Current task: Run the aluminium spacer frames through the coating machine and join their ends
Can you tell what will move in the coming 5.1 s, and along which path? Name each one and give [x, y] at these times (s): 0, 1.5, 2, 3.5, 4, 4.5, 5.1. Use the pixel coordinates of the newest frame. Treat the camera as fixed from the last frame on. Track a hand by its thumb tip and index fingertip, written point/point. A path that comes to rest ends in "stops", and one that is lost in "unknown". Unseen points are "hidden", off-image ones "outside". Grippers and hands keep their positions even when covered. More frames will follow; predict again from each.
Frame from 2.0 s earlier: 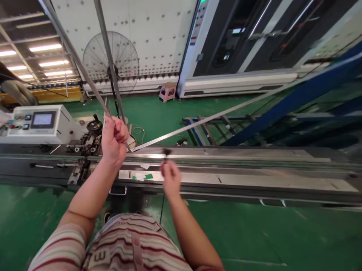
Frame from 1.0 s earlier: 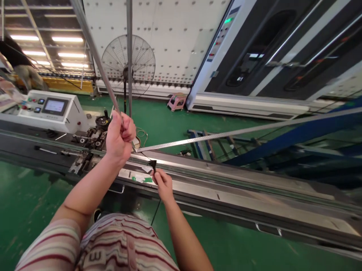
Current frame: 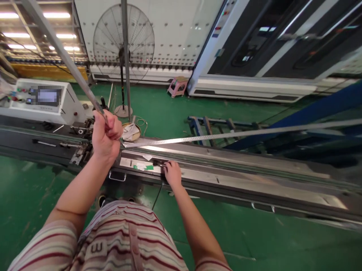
aluminium spacer frame: [164, 142] [134, 140] [137, 142] hidden hidden hidden [153, 152]
black stick tool with wide head: [161, 163] [165, 167] [162, 166] [163, 148] stops
left hand: [91, 103]/[108, 127] [118, 132]/[117, 121] [123, 141]/[123, 135] [73, 128]/[73, 126] [51, 107]/[50, 108] [83, 132]/[87, 124] [123, 143]/[122, 133]
right hand: [165, 166]/[162, 165] [156, 159]/[159, 161] [159, 160]/[159, 160] unknown

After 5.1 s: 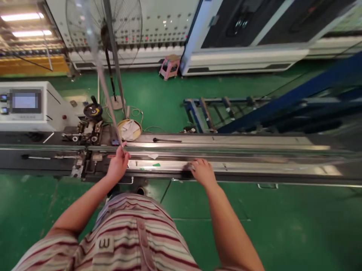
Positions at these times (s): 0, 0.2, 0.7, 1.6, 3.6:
aluminium spacer frame: [161, 157] [168, 159] [186, 151] [164, 148] [72, 148]
left hand: [128, 156]/[125, 144] [131, 154]/[125, 141] [149, 133]/[143, 121] [122, 132]/[118, 123] unknown
right hand: [191, 167]/[189, 163] [202, 170]/[200, 168] [220, 151]/[220, 150] [198, 149]/[206, 153] [116, 139]/[114, 142]

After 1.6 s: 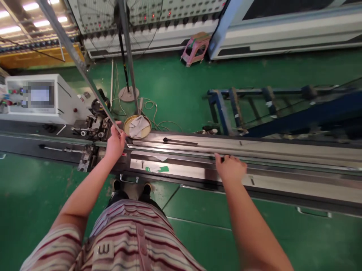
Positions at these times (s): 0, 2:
aluminium spacer frame: [173, 152] [79, 142]
right hand: [216, 155]/[225, 160] [120, 137]/[117, 140]

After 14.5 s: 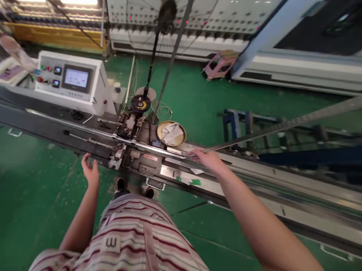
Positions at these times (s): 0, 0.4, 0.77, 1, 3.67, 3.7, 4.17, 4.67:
aluminium spacer frame: [130, 142] [101, 136] [79, 132] [70, 129] [148, 146] [147, 145] [161, 146] [121, 140]
left hand: [97, 161]/[90, 155] [82, 168]/[79, 164] [67, 167]/[66, 164] [71, 155]/[66, 150] [89, 118]/[77, 104] [86, 117]/[73, 104] unknown
right hand: [191, 151]/[187, 153] [150, 142]/[147, 144] [118, 133]/[115, 135] [105, 129]/[102, 131] [196, 158]/[199, 163] [193, 157]/[196, 162] [243, 155]/[249, 158] [180, 146]/[176, 148]

